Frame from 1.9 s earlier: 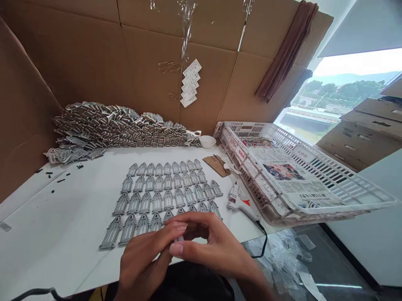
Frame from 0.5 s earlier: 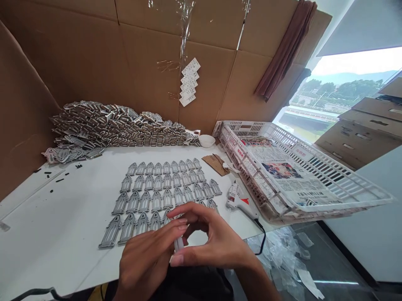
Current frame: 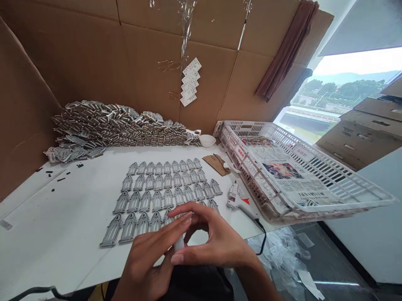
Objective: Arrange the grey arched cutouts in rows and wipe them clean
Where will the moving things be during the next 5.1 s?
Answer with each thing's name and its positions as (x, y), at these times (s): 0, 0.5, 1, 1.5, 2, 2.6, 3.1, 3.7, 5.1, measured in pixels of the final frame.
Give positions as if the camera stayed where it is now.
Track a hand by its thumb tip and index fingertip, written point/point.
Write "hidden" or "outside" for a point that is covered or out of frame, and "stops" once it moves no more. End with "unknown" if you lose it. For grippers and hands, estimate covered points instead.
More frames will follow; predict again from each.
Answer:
stack of translucent white sheets: (179, 244) (181, 241) (178, 238) (182, 244) (181, 241) (169, 233) (158, 227) (160, 221) (215, 237)
left hand: (179, 247)/(187, 223) (178, 243)/(192, 223) (174, 237)/(187, 221) (178, 243)/(195, 228) (178, 244)/(191, 224) (182, 238)/(196, 223) (166, 221)/(171, 215) (172, 217)/(171, 216) (226, 236)/(230, 237)
right hand: (174, 277)/(168, 217) (175, 269)/(171, 214) (168, 257)/(169, 217) (177, 268)/(169, 217) (180, 270)/(169, 215) (176, 252)/(170, 210) (174, 236)/(173, 208) (171, 231)/(172, 211) (220, 204)/(215, 205)

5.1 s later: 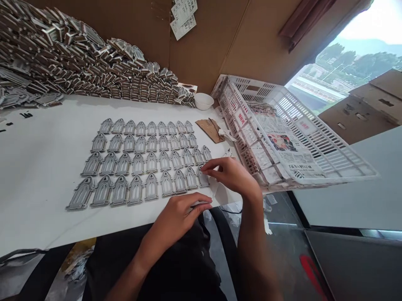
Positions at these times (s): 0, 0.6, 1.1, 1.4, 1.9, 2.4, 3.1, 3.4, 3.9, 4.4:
stack of translucent white sheets: (197, 204) (193, 201) (183, 195) (177, 193) (179, 193) (181, 192) (182, 202) (181, 201) (182, 200) (178, 198)
left hand: (209, 204)/(213, 204) (207, 202)/(210, 202) (201, 192)/(197, 191) (198, 189)/(192, 189) (199, 191)/(191, 187) (195, 192)/(194, 185) (195, 200)/(195, 195) (194, 199)/(195, 193) (195, 197)/(195, 193) (193, 194)/(191, 191)
right hand: (207, 172)/(201, 172) (205, 173)/(200, 172) (202, 183)/(197, 180) (197, 191)/(192, 189) (194, 188)/(185, 187) (193, 186)/(185, 185) (199, 174)/(192, 175) (197, 173)/(191, 175) (197, 174)/(190, 175) (196, 176)/(191, 171)

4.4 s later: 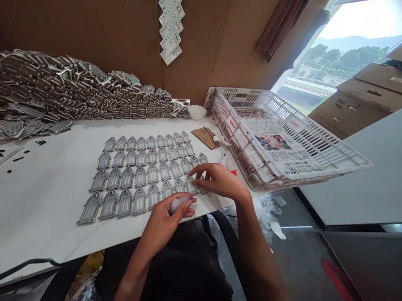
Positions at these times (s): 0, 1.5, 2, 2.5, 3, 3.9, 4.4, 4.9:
stack of translucent white sheets: (180, 204) (160, 216) (159, 216) (149, 212) (139, 211) (144, 218) stops
left hand: (192, 199)/(192, 196) (175, 208)/(173, 206) (174, 206)/(171, 206) (167, 202)/(161, 201) (154, 201)/(152, 198) (156, 213)/(160, 205) (155, 212)/(159, 205) (155, 209)/(158, 204)
right hand: (195, 182)/(190, 178) (184, 185)/(178, 185) (178, 200)/(175, 191) (185, 179)/(183, 180) (185, 182)/(180, 183) (168, 187)/(166, 187) (169, 190)/(166, 188) (168, 194)/(166, 191)

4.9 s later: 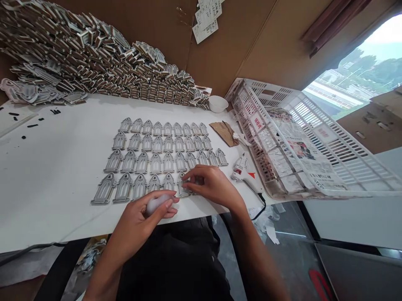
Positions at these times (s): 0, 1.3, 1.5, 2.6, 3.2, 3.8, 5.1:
stack of translucent white sheets: (158, 204) (118, 207) (117, 207) (129, 217) (128, 219) (126, 216) (120, 225)
left hand: (174, 201)/(172, 194) (140, 192)/(132, 192) (140, 192)/(132, 192) (149, 211)/(140, 209) (136, 206)/(137, 212) unknown
right hand: (184, 186)/(182, 182) (171, 182)/(168, 182) (171, 184)/(168, 183) (153, 199)/(149, 194) (156, 186)/(151, 183) (144, 210)/(137, 201) (132, 199)/(131, 189)

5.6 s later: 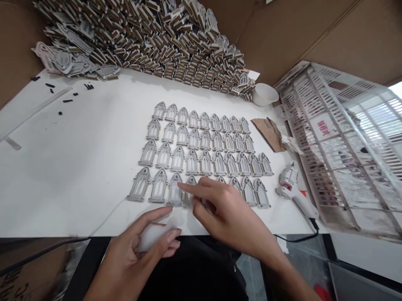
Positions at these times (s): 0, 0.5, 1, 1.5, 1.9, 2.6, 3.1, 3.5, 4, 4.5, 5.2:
stack of translucent white sheets: (154, 237) (158, 232) (160, 233) (149, 235) (150, 233) (119, 233) (119, 234) (118, 234) (116, 241) (137, 244) (133, 231)
left hand: (181, 223)/(166, 210) (179, 225)/(166, 209) (182, 226)/(168, 208) (170, 227)/(158, 208) (172, 226)/(161, 208) (138, 220)/(135, 207) (136, 218)/(134, 205) (133, 219)/(134, 206) (123, 224)/(134, 209) (156, 232)/(154, 205) (156, 222)/(148, 202)
right hand: (195, 202)/(176, 189) (193, 210)/(175, 195) (174, 184)/(165, 178) (158, 182)/(154, 181) (158, 183)/(156, 176) (145, 185)/(141, 184) (139, 183)/(132, 182) (141, 185)/(136, 179) (157, 188)/(154, 184) (160, 229)/(148, 221) (160, 176)/(164, 173)

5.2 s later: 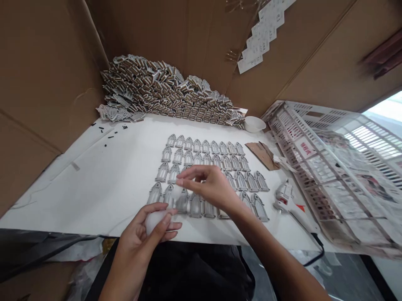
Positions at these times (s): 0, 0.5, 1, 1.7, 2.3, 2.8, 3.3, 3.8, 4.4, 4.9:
stack of translucent white sheets: (156, 222) (148, 224) (153, 223) (146, 221) (146, 215) (152, 215) (152, 215) (160, 217) (159, 219) (160, 220)
left hand: (173, 212)/(165, 206) (159, 213)/(156, 209) (165, 214)/(161, 209) (161, 211)/(154, 205) (153, 207)/(151, 203) (162, 210)/(157, 201) (163, 211)/(157, 201) (174, 209)/(164, 200) (164, 210)/(159, 202) (168, 210)/(160, 204)
right hand: (176, 182)/(178, 182) (163, 166)/(162, 166) (163, 167)/(161, 167) (161, 187)/(159, 185) (169, 169)/(166, 165) (180, 166)/(174, 168) (179, 166)/(174, 165) (178, 199)/(169, 196) (192, 168)/(189, 168) (188, 170)/(186, 171)

